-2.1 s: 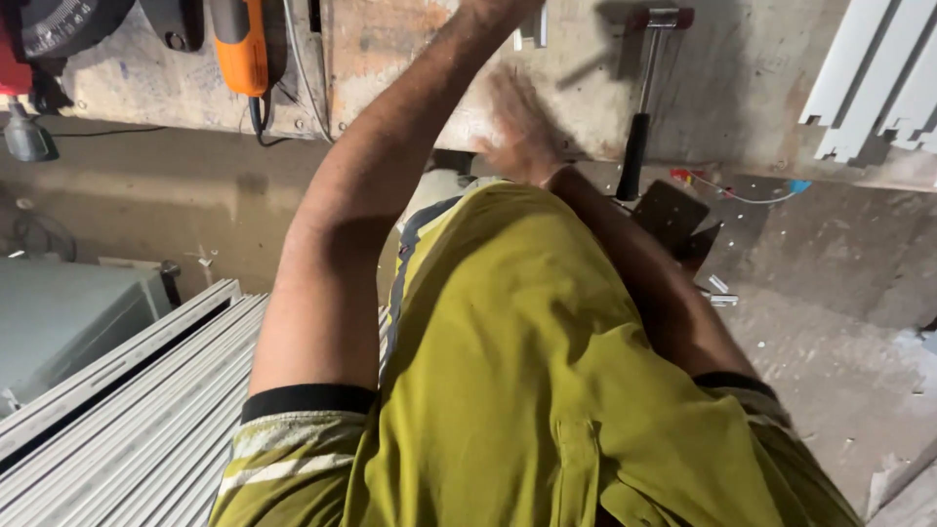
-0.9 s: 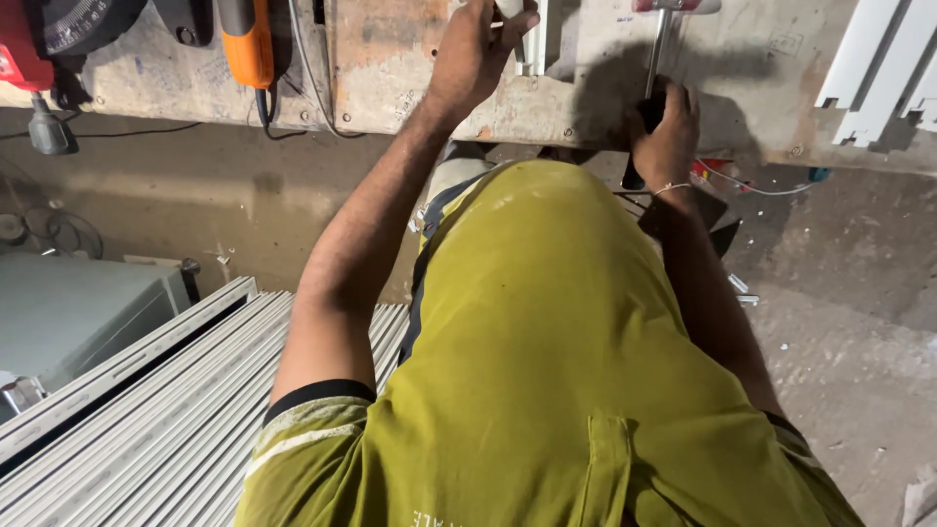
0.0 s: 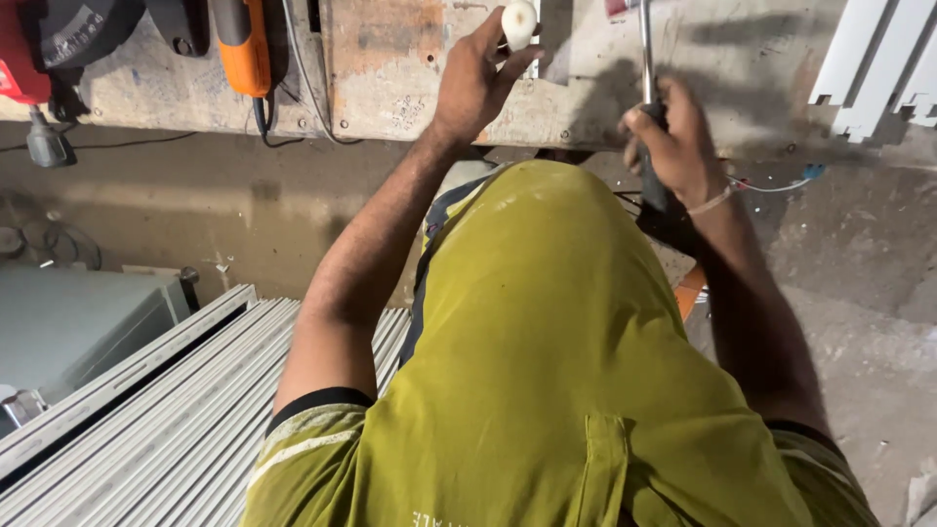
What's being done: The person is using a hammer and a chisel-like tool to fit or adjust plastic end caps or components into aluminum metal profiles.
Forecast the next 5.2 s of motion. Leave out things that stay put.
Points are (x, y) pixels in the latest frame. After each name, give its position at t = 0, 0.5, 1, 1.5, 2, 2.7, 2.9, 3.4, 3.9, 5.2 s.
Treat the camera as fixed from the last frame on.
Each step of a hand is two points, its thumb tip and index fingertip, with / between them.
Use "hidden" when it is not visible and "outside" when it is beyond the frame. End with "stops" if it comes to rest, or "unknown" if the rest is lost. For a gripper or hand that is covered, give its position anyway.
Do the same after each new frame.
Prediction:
red-faced mallet with black grip: (649, 91) (636, 79) (602, 89) (563, 57) (564, 55) (563, 57) (563, 58) (681, 89) (608, 87) (608, 147)
chisel with cream handle: (518, 32) (520, 47) (519, 53) (503, 53) (507, 36) (512, 36) (513, 35) (524, 39) (532, 47) hidden
left hand: (541, 52)/(531, 22) (542, 68)/(526, 44) (538, 75)/(526, 50) (527, 73)/(520, 41) (533, 56)/(523, 25) (538, 58)/(526, 28) (540, 58)/(527, 27) (546, 63)/(530, 37) (551, 68)/(534, 40) (585, 12)/(575, 7)
right hand: (628, 113)/(639, 89) (627, 122)/(650, 88) (618, 143)/(629, 109) (586, 96)/(585, 56) (586, 93)/(585, 54) (590, 96)/(586, 55) (589, 97)/(586, 56) (652, 127)/(674, 84) (617, 134)/(633, 83) (602, 172)/(619, 136)

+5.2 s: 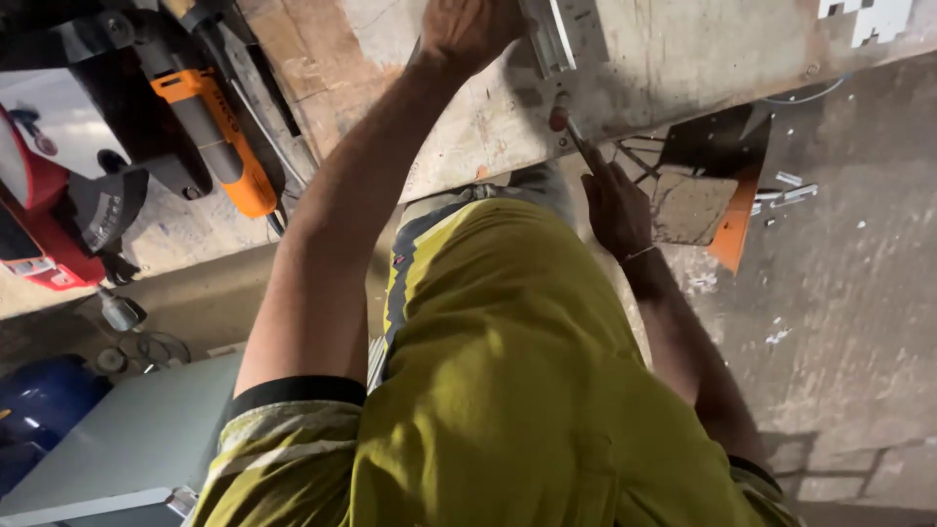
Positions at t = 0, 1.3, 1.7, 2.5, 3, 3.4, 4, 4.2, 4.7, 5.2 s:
red-faced mallet with black grip: (584, 151) (624, 122) (673, 83) stops
long white aluminum profile: (550, 32) (550, 32) (554, 43) (567, 64) outside outside outside outside outside outside
right hand: (586, 176)/(592, 136) (620, 133)/(630, 101) (570, 141)/(576, 132) (567, 151)/(572, 153) (598, 146)/(608, 136) (580, 136)/(590, 135) (672, 183)/(697, 170) (697, 237)/(730, 234) (692, 193)/(683, 174) (783, 164)/(747, 152)

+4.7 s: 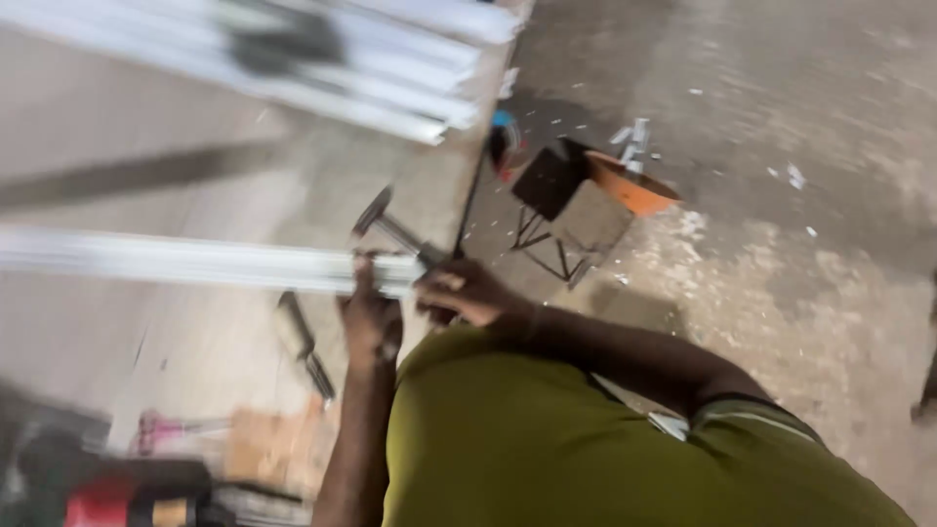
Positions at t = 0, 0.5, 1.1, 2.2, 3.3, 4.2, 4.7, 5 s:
long white aluminum profile: (183, 261) (255, 231) (232, 222) (321, 260) (367, 241) (362, 249) (368, 248) (356, 248)
left hand: (367, 262)/(382, 255) (372, 224)/(394, 223) (387, 235)/(397, 232) (429, 248)/(436, 245) (452, 222)/(463, 217) (444, 229)/(455, 223) (439, 232)/(453, 224) (416, 233)/(431, 226)
right hand: (427, 291)/(423, 286) (428, 244)/(417, 255) (439, 259)/(442, 262) (489, 290)/(473, 282) (502, 252)/(500, 252) (504, 243)/(489, 249) (491, 245)/(484, 245) (466, 254)/(458, 249)

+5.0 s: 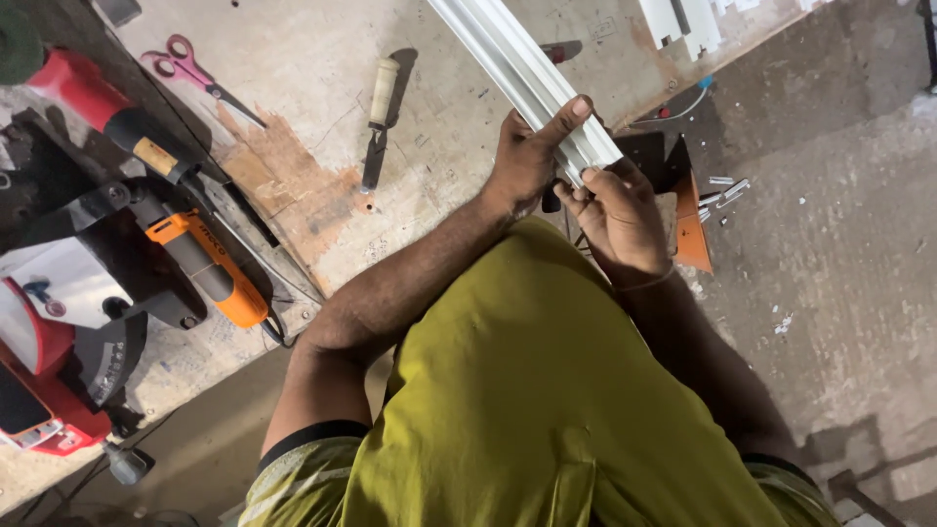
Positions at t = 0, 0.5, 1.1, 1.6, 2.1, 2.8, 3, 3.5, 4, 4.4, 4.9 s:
red-faced mallet with black grip: (559, 54) (559, 54) (552, 80) (548, 48) (546, 32) (563, 70) (565, 71) (592, 83) (598, 81) (621, 72) (585, 91)
chisel with cream handle: (378, 124) (378, 124) (357, 77) (542, 110) (486, 121) (492, 116) (485, 106) (474, 111) (474, 114) (470, 113) (417, 116)
long white aluminum profile: (512, 66) (433, 54) (438, 81) stops
left hand: (580, 111)/(588, 118) (467, 96)/(447, 112) (371, 77)/(356, 66) (568, 98)/(558, 68) (549, 78)/(517, 51) (548, 72)/(527, 38) (535, 63)/(512, 27) (522, 59)/(509, 29) (526, 58)/(506, 30) (521, 53)/(497, 36) (453, 56)/(453, 61)
right hand: (592, 175)/(587, 164) (551, 158)/(551, 152) (537, 114)/(555, 73) (545, 91)/(545, 68) (545, 89)/(560, 51) (545, 100)/(567, 51) (568, 84)/(578, 64) (617, 102)/(625, 87) (607, 116)/(618, 112) (618, 100)/(618, 94) (591, 112)/(587, 97)

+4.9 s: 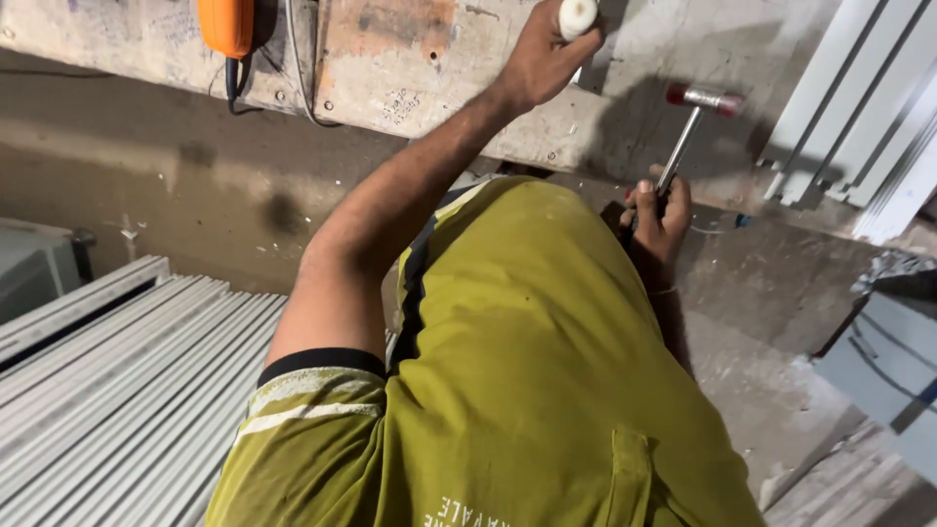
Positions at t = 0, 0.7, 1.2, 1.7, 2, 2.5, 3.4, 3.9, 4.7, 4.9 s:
red-faced mallet with black grip: (675, 158) (684, 170) (682, 164) (678, 155) (675, 116) (680, 109) (683, 143) (681, 144) (696, 144) (666, 119)
chisel with cream handle: (577, 26) (612, 18) (620, 20) (653, 34) (662, 39) (658, 35) (650, 27) (651, 28) (666, 41) hidden
left hand: (599, 31)/(594, 35) (616, 27)/(619, 31) (617, 32)/(616, 36) (636, 51)/(629, 59) (637, 55)/(637, 57) (613, 2)/(598, 15) (620, 35)/(617, 47) (620, 36)/(615, 49) (630, 49)/(627, 55) (626, 48)/(628, 55)
right hand: (647, 182)/(650, 169) (653, 187)/(660, 176) (646, 185)/(655, 174) (643, 183)/(654, 166) (669, 158)/(692, 140) (658, 150)/(674, 124) (660, 176)/(671, 147) (657, 177)/(670, 149) (668, 171)/(688, 144) (648, 154)/(663, 130)

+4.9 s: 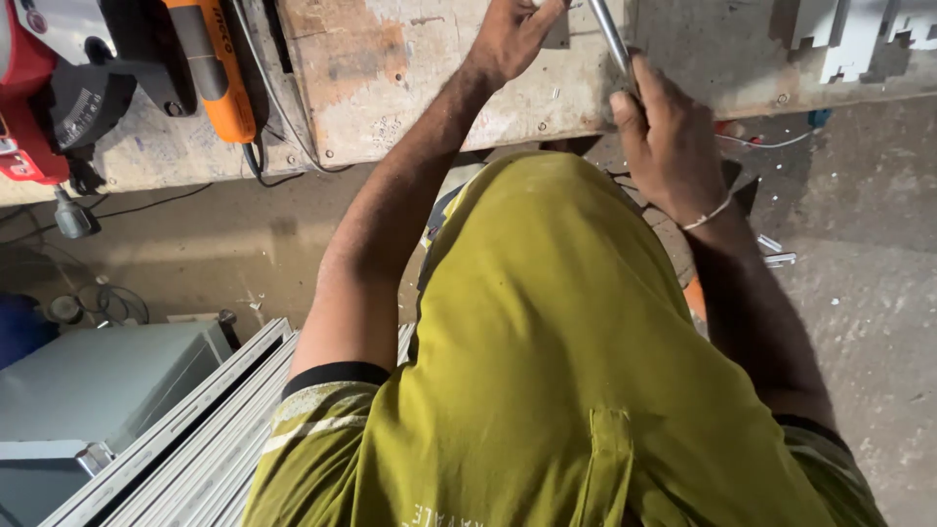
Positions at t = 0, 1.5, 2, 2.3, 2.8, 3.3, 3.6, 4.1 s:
red-faced mallet with black grip: (619, 56) (664, 58) stops
chisel with cream handle: hidden (341, 32) (341, 32) (341, 32) (341, 32) (341, 32) (355, 26) (448, 33)
long white aluminum profile: hidden outside outside outside outside (515, 7) stops
left hand: outside/(571, 4) outside unknown
right hand: (616, 98)/(628, 66) (599, 43)/(605, 12) outside (738, 118)/(738, 109) (572, 39)/(598, 6) (560, 153)/(565, 108) (619, 191)/(629, 166) (650, 142)/(653, 128)

